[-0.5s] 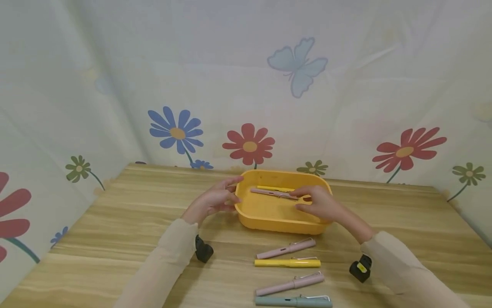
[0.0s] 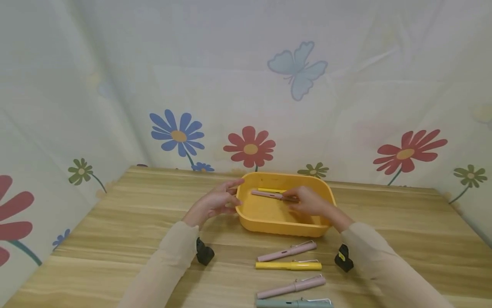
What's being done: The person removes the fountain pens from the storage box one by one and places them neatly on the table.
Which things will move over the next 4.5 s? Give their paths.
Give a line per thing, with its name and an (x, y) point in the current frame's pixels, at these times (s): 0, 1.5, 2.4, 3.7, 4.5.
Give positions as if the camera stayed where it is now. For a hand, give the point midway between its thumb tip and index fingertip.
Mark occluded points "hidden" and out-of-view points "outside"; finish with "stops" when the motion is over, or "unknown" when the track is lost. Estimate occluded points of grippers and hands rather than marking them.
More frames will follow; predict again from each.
pink fountain pen: (276, 196) (280, 200) (286, 230) outside hidden
right hand: (280, 200) (284, 201) (295, 229) outside outside

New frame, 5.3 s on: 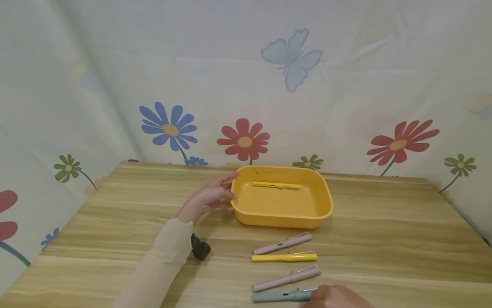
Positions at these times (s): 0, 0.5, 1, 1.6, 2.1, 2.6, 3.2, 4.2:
yellow fountain pen: (276, 186) (276, 186) (276, 186) (276, 186) (275, 186) (275, 185) (276, 195) (285, 212)
right hand: outside (301, 261) (291, 209) (281, 191) (280, 189) (278, 189) (284, 195) (295, 212)

